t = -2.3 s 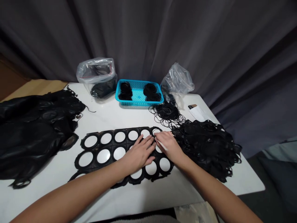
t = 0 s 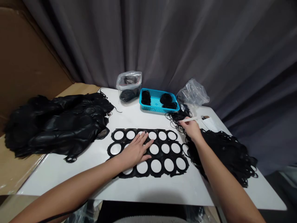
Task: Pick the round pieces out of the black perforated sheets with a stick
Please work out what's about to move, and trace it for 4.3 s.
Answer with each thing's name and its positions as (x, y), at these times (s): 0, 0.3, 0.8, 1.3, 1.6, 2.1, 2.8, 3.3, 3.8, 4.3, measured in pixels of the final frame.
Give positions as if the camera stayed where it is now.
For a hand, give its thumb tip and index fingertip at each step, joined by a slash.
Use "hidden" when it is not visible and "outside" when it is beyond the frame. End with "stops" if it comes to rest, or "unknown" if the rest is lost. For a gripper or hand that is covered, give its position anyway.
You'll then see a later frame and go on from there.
white stick: (190, 120) (164, 134) (164, 135) (167, 134) (165, 137) (159, 143) (160, 128) (153, 136) (167, 119) (141, 136)
small bunch of thin black rubber rings: (179, 124) (152, 135) (152, 135) (157, 133) (153, 136) (152, 137) (149, 131) (141, 136) (159, 119) (129, 137)
left hand: (151, 157)/(154, 141) (150, 157)/(152, 142) (149, 157)/(152, 142) (150, 157)/(152, 142) (150, 157)/(152, 142) (150, 157)/(152, 141) (143, 160)/(143, 142) (141, 161)/(142, 142) (140, 161)/(141, 143) (131, 159)/(130, 144)
right hand: (179, 120)/(183, 125) (154, 136)/(155, 140) (157, 135)/(156, 138) (159, 134)/(159, 137) (155, 139)/(156, 142) (154, 142)/(151, 143) (151, 131)/(152, 135) (143, 139)/(144, 142) (160, 119)/(159, 122) (131, 139)/(133, 142)

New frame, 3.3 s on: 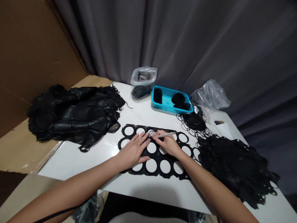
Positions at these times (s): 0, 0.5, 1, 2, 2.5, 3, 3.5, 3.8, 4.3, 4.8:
white stick: (164, 135) (180, 119) (152, 133) (152, 134) (163, 116) (142, 130) (139, 134) (145, 117) (140, 144) (137, 149)
small bunch of thin black rubber rings: (152, 134) (171, 119) (140, 133) (140, 134) (157, 116) (130, 132) (128, 134) (139, 118) (126, 146) (125, 148)
left hand: (150, 158)/(151, 140) (149, 159)/(151, 141) (140, 155)/(139, 140) unknown
right hand: (154, 137)/(154, 140) (172, 119)/(171, 121) (142, 136)/(143, 139) (142, 137)/(142, 140) (159, 117)/(157, 119) (132, 134)/(132, 137) (129, 138)/(129, 141) (142, 119)/(141, 121) (130, 148)/(132, 151) (127, 153)/(128, 157)

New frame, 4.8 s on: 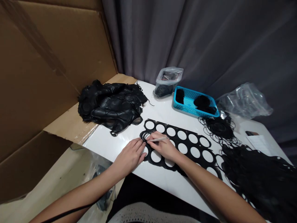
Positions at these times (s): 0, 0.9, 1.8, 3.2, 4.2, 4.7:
white stick: (158, 139) (172, 142) (194, 132) (208, 137) (199, 150) (199, 153)
small bunch of thin black rubber rings: (147, 137) (159, 140) (179, 128) (191, 134) (184, 144) (185, 145)
left hand: (146, 153)/(147, 144) (156, 157)/(158, 147) (157, 155)/(159, 147) (165, 156)/(165, 148) (172, 164)/(183, 153) (172, 165)/(184, 152)
right hand: (149, 142)/(149, 145) (162, 143)/(163, 147) (183, 130)/(184, 134) (196, 135)/(197, 140) (186, 148)/(186, 152) (186, 150)/(186, 153)

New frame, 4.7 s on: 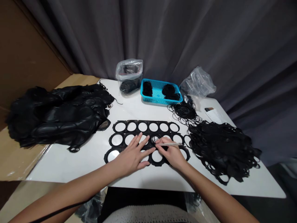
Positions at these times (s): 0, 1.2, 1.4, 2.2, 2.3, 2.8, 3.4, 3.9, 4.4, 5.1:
white stick: (168, 144) (160, 157) (174, 129) (194, 126) (190, 127) (189, 137) (180, 138) (180, 140) (186, 132) (202, 131)
small bunch of thin black rubber rings: (155, 140) (155, 140) (165, 126) (176, 127) (170, 130) (175, 137) (168, 138) (168, 139) (179, 127) (186, 130)
left hand: (148, 163)/(156, 148) (149, 163)/(154, 147) (148, 162)/(153, 148) (150, 153)/(154, 141) (156, 143)/(159, 129) (173, 133)/(177, 123) (158, 157)/(166, 145) (158, 156)/(168, 145) (158, 156)/(166, 145) (168, 154)/(176, 143)
right hand: (157, 144)/(158, 148) (158, 149)/(153, 149) (171, 129)/(168, 130) (178, 125)/(183, 128) (176, 129)/(179, 130) (181, 139)/(181, 139) (169, 140)/(171, 144) (169, 141)/(170, 144) (183, 130)/(180, 132) (188, 131)/(190, 133)

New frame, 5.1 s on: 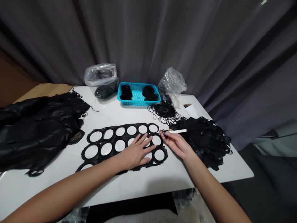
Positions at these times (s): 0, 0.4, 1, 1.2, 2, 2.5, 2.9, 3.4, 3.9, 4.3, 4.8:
white stick: (177, 131) (171, 141) (163, 155) (179, 128) (188, 142) (183, 161) (188, 152) (201, 153) (190, 154) (189, 155) (169, 158)
small bunch of thin black rubber rings: (163, 133) (158, 138) (157, 139) (174, 123) (167, 145) (163, 161) (170, 151) (185, 150) (167, 150) (175, 150) (153, 159)
left hand: (150, 159)/(157, 146) (151, 161)/(158, 147) (151, 162)/(158, 147) (150, 161)/(157, 148) (166, 148)/(163, 144) (160, 167)/(156, 167) (155, 145)/(152, 150) (161, 114)/(163, 111) (153, 176)/(159, 164) (146, 180)/(150, 165) (146, 182)/(149, 168)
right hand: (165, 133)/(168, 134) (158, 143)/(162, 148) (159, 146)/(156, 149) (176, 126)/(174, 130) (172, 143)/(176, 146) (164, 161)/(168, 167) (175, 150)/(176, 156) (192, 151)/(192, 153) (171, 149)/(174, 154) (181, 148)/(183, 148) (155, 161)/(158, 164)

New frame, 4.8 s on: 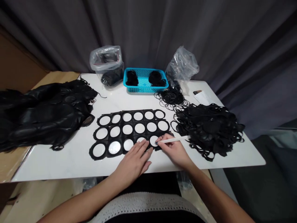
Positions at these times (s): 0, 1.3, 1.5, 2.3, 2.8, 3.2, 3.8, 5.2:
white stick: (174, 140) (161, 130) (157, 142) (163, 121) (144, 131) (138, 147) (139, 147) (118, 168)
small bunch of thin black rubber rings: (158, 141) (147, 136) (142, 145) (157, 120) (131, 139) (124, 151) (133, 137) (109, 157)
left hand: (150, 161)/(154, 149) (140, 165)/(142, 153) (140, 166)/(142, 154) (139, 166)/(142, 154) (109, 158)/(109, 146) (123, 171)/(125, 160) (122, 170)/(126, 158) (109, 175)/(112, 163)
right hand: (159, 142)/(163, 145) (147, 137)/(153, 138) (143, 149)/(148, 151) (158, 123)/(158, 128) (130, 139)/(137, 138) (126, 154)/(132, 157) (137, 140)/(134, 144) (112, 165)/(109, 170)

